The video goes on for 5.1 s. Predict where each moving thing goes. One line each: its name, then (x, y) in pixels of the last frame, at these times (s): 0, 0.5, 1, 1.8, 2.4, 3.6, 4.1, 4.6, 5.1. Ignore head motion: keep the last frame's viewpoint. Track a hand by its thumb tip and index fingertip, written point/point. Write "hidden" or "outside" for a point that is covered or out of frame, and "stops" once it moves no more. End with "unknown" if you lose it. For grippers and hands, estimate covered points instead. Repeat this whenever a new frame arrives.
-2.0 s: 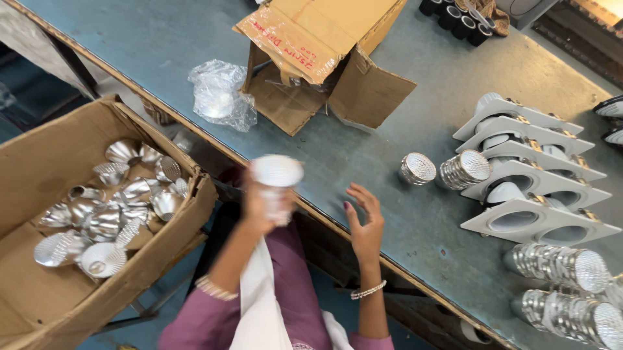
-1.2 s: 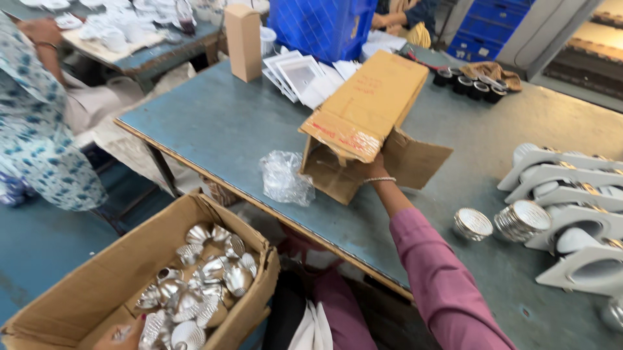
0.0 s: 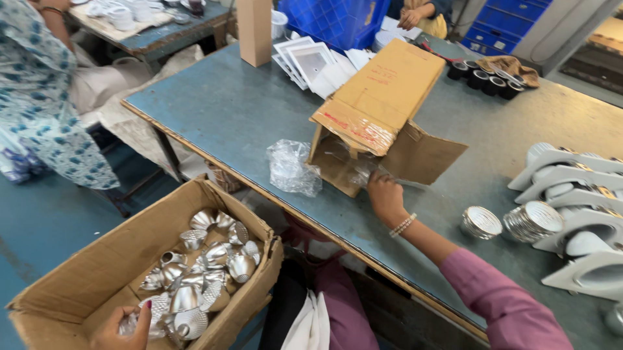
crumpled clear plastic wad: (133, 323) (297, 274) (382, 226) (401, 240) (416, 251) (415, 258) (396, 241) (414, 258) (415, 257)
bunch of clear plastic packets: (362, 175) (415, 209) (405, 232) (406, 208) (396, 207) stops
small clear plastic bag: hidden hidden hidden (443, 240) (441, 256) (436, 255) (411, 256) (420, 276) (424, 276)
clear round diffuser disc: hidden hidden hidden (445, 241) (444, 254) (444, 253) (474, 261) (443, 262) hidden
left hand: (148, 304)/(140, 313) (307, 257)/(305, 256) (404, 254)/(392, 229) (406, 223)/(395, 205) (432, 251)/(436, 250) (431, 248)/(439, 246) (406, 240)/(409, 238) (431, 253)/(428, 262) (430, 254)/(428, 262)
right hand: (378, 182)/(380, 172) (431, 223)/(431, 217) (420, 243)/(421, 224) (462, 249)/(452, 243) (471, 272)/(469, 271) (458, 268)/(452, 265) (491, 274)/(485, 275) (466, 265)/(477, 252) (456, 266)/(476, 242)

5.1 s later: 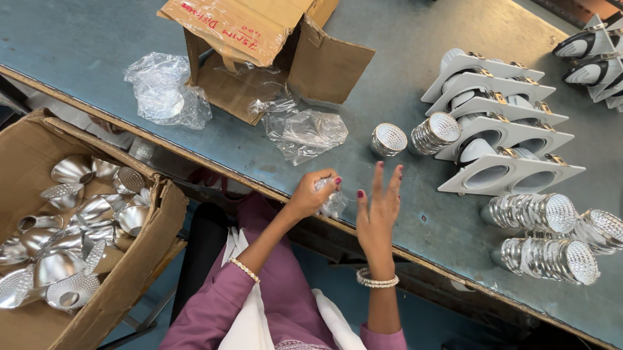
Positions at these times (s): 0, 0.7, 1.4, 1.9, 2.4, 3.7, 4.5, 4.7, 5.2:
silver reflector cup: (389, 138) (389, 138) (389, 138) (389, 138) (389, 138) (390, 141) (346, 186) (339, 180) (341, 182)
crumpled clear plastic wad: (324, 186) (315, 180) (320, 183) (316, 178) (316, 174) (318, 176) (327, 191) (321, 198) (319, 200)
small clear plastic bag: (333, 203) (330, 198) (331, 201) (334, 201) (330, 200) (319, 192) hidden hidden hidden
left hand: (338, 180)/(337, 188) (330, 172)/(330, 181) (337, 178)/(335, 187) (332, 171)/(331, 183) (333, 170)/(330, 180) (328, 179)/(321, 176) (350, 204)/(356, 166) (347, 198)/(353, 163) (345, 203)/(353, 166)
right hand: (361, 191)/(380, 163) (359, 194)/(347, 191) (332, 201)/(359, 172) (376, 211)/(363, 207) (359, 181)/(364, 140) (383, 153)/(393, 125) (364, 180)/(353, 179) (365, 191)/(361, 174) (347, 207)/(362, 163)

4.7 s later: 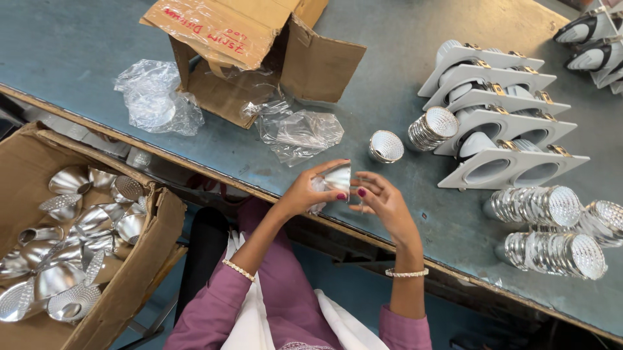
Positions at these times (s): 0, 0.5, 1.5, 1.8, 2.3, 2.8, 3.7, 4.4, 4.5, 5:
silver reflector cup: (335, 181) (336, 183) (332, 185) (328, 177) (317, 166) (299, 163) (294, 163) (97, 233) hidden hidden
crumpled clear plastic wad: (316, 199) (314, 201) (310, 202) (307, 199) (305, 193) (294, 185) (288, 187) (109, 255) (55, 287) outside
left hand: (343, 199)/(348, 162) (341, 204)/(348, 165) (336, 200)/(343, 165) (330, 188)/(337, 151) (319, 172)/(326, 144) (289, 149)/(311, 150) (275, 142)/(300, 177) (88, 220)/(114, 223) (44, 250)/(66, 264) (0, 274)/outside
right hand: (361, 191)/(357, 173) (343, 208)/(356, 163) (338, 209)/(346, 162) (331, 198)/(338, 157) (329, 180)/(327, 152) (298, 170)/(299, 145) (300, 174)/(294, 150) (355, 191)/(350, 183) (350, 190)/(346, 183) (339, 187)/(335, 182)

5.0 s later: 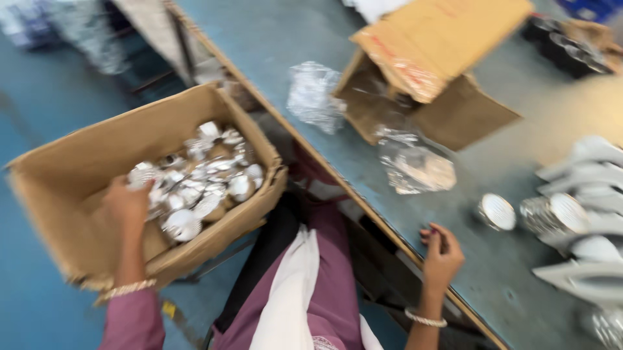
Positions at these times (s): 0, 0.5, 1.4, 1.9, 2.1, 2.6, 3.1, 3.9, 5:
crumpled clear plastic wad: (139, 179) (274, 183) (412, 213) stops
left hand: (154, 178)/(126, 175) (292, 179)/(294, 178) (426, 229)/(419, 230) (432, 229)/(419, 227) (431, 227)/(418, 224) (430, 227)/(418, 223) (429, 231)/(420, 228) (429, 231)/(420, 226) (433, 226)/(416, 225)
right hand: (435, 230)/(432, 223) (432, 171)/(449, 171) (463, 243)/(448, 227) (464, 240)/(466, 244) (468, 241)/(470, 244) (456, 242)/(447, 240) (449, 252)/(464, 231) (439, 244)/(453, 234) (469, 247)/(460, 244)

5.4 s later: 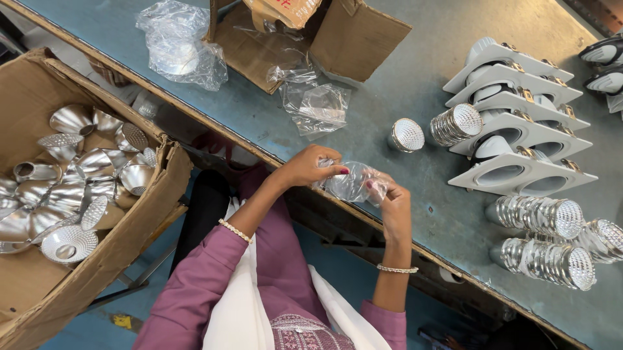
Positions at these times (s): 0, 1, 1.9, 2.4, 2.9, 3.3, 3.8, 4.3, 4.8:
small clear plastic bag: (355, 183) (357, 181) (325, 183) (329, 191) (328, 191) (328, 191) (329, 194) (328, 196) (334, 190)
clear round diffuser disc: (351, 182) (354, 181) (384, 169) hidden hidden hidden hidden hidden hidden
left hand: (348, 170)/(331, 173) (348, 161)/(344, 167) (328, 163)/(326, 159) (339, 166)/(330, 173) (340, 165)/(328, 173) (340, 165)/(328, 173) (342, 167)/(329, 175) (341, 170)/(328, 177) (346, 176)/(336, 172)
right hand: (368, 186)/(365, 181) (372, 177)/(366, 173) (398, 185)/(388, 184) (377, 172)/(369, 155) (394, 165)/(386, 156) (397, 158)/(399, 137) (374, 175)/(383, 159) (385, 165)/(392, 149) (370, 164)/(400, 133)

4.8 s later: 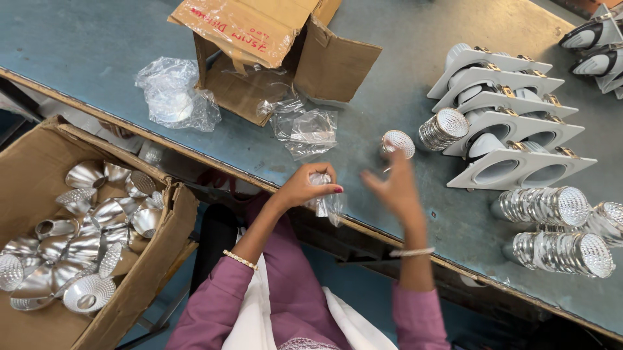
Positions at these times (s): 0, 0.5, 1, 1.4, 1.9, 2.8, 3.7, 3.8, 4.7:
silver reflector cup: (397, 145) (397, 145) (398, 143) (348, 170) (333, 179) (331, 180) (315, 156) (312, 152) (303, 153)
crumpled clear plastic wad: (320, 182) (322, 175) (317, 175) (310, 180) (306, 192) (306, 196) (301, 184) (301, 180) (290, 178)
small clear plastic bag: (330, 205) (335, 189) (319, 196) hidden hidden hidden hidden hidden hidden
left hand: (339, 190)/(330, 188) (332, 183)/(331, 179) (325, 179)/(323, 176) (332, 173)/(337, 161) (329, 192)/(340, 163) (331, 196)/(340, 160) (317, 156)/(326, 140) (315, 152)/(324, 139) (287, 135)/(308, 166)
right hand: (362, 175)/(386, 142) (386, 158)/(400, 129) (387, 159)/(402, 127) (345, 195)/(355, 148) (330, 208)/(347, 155) (328, 209)/(342, 156) (313, 174)/(323, 143) (314, 169)/(319, 142) (303, 172)/(303, 141)

